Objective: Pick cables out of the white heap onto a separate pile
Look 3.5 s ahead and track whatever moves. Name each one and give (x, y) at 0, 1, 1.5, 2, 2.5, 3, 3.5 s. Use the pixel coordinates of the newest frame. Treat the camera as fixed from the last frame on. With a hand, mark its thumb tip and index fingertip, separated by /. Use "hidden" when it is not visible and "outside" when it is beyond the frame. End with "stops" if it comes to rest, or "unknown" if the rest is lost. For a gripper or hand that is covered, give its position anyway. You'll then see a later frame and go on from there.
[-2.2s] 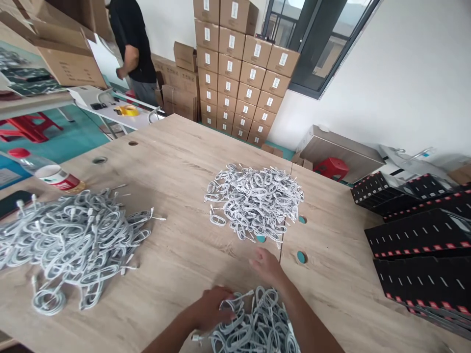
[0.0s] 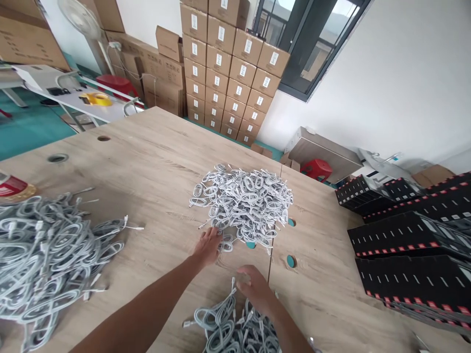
coiled grey cable: (227, 243) (227, 243) (193, 249) hidden hidden hidden hidden
coiled grey cable: hidden hidden hidden hidden (214, 210) (198, 260) hidden
left hand: (217, 250)/(221, 243) (197, 352)/(207, 340) outside/(212, 344) (193, 321)/(205, 317) (221, 225)/(221, 216) (194, 274)/(194, 269) (193, 339)/(200, 300)
right hand: (240, 285)/(236, 273) (224, 276)/(222, 260) (212, 248)/(213, 241) outside/(260, 349) (246, 264)/(242, 256) (266, 255)/(266, 251) (270, 241)/(266, 241)

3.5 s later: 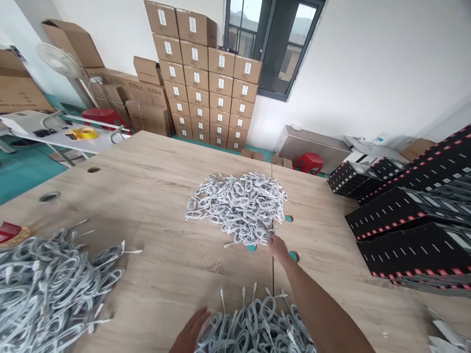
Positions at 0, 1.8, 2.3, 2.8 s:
coiled grey cable: hidden hidden (290, 221) (281, 216)
left hand: outside/(209, 314) (204, 285)/(189, 274) stops
right hand: (270, 241)/(266, 242) (278, 216)/(284, 208) (287, 216)/(286, 222) (277, 218)/(279, 218)

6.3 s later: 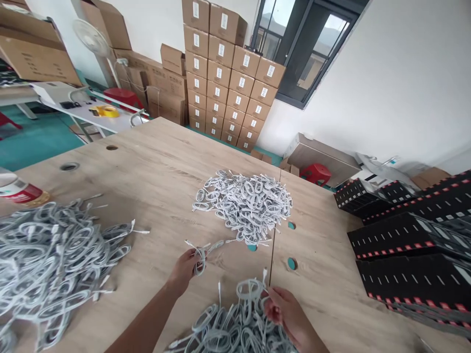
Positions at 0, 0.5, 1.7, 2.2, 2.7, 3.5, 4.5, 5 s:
coiled grey cable: (199, 260) (243, 350) hidden hidden hidden hidden hidden hidden
small coiled white cable: (216, 245) (210, 243) (210, 243) (221, 268) hidden hidden hidden hidden
left hand: (205, 247)/(203, 250) (241, 339)/(242, 331) (213, 287)/(215, 288) (223, 269)/(219, 275) (233, 267)/(234, 265) (212, 320)/(212, 315) (199, 268)/(203, 253) (199, 266)/(202, 252)
right hand: (266, 284)/(262, 297) (288, 341)/(292, 346) (274, 240)/(278, 250) unknown

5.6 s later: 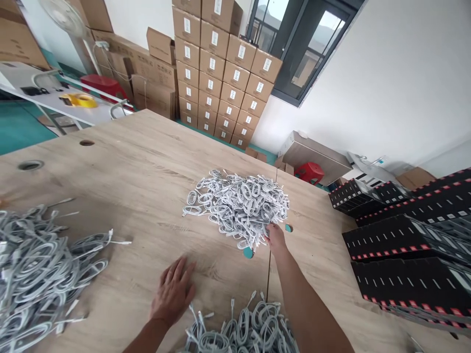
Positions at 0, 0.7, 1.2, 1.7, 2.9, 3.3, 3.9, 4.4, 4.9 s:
coiled grey cable: (266, 231) (287, 242) (278, 264) (280, 266) hidden hidden hidden hidden hidden
left hand: (188, 281)/(194, 264) (190, 278)/(194, 262) (236, 254)/(230, 231) (233, 243)/(230, 246) unknown
right hand: (264, 224)/(267, 222) (286, 235)/(284, 235) (279, 254)/(273, 254) (284, 256)/(277, 259) (250, 248)/(255, 234) (265, 237)/(261, 228) (251, 252)/(249, 241) (263, 231)/(260, 223) (245, 272)/(240, 259)

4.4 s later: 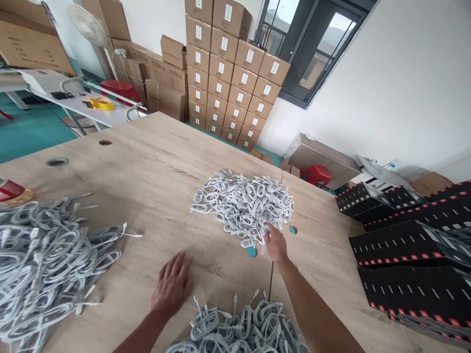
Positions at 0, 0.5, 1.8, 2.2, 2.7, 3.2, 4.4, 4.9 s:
pile of grey coiled cables: (241, 330) (241, 330) (241, 330) (241, 330) (241, 330) (241, 330) outside outside
coiled grey cable: hidden hidden (246, 262) (232, 264) hidden hidden hidden hidden
small coiled white cable: hidden hidden (253, 255) (276, 250) (274, 250) (257, 229) hidden hidden
left hand: (187, 273)/(191, 258) (188, 272)/(191, 257) (238, 247)/(237, 245) (236, 278)/(241, 254) outside/(230, 320) outside/(222, 325) outside/(208, 300) unknown
right hand: (267, 231)/(264, 222) (248, 269)/(244, 256) (250, 253)/(252, 251) (266, 259)/(267, 260) (263, 255)/(268, 257) (254, 232)/(255, 235) outside outside

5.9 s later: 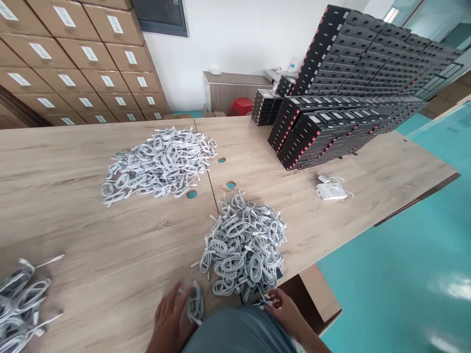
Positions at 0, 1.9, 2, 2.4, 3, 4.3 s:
pile of grey coiled cables: (244, 247) (244, 247) (244, 247) (244, 247) (246, 235) (253, 231)
left hand: (188, 316)/(186, 287) (199, 288)/(195, 260) (196, 295)/(192, 265) (211, 291)/(193, 263) (238, 264)/(214, 240) (233, 230)/(221, 210)

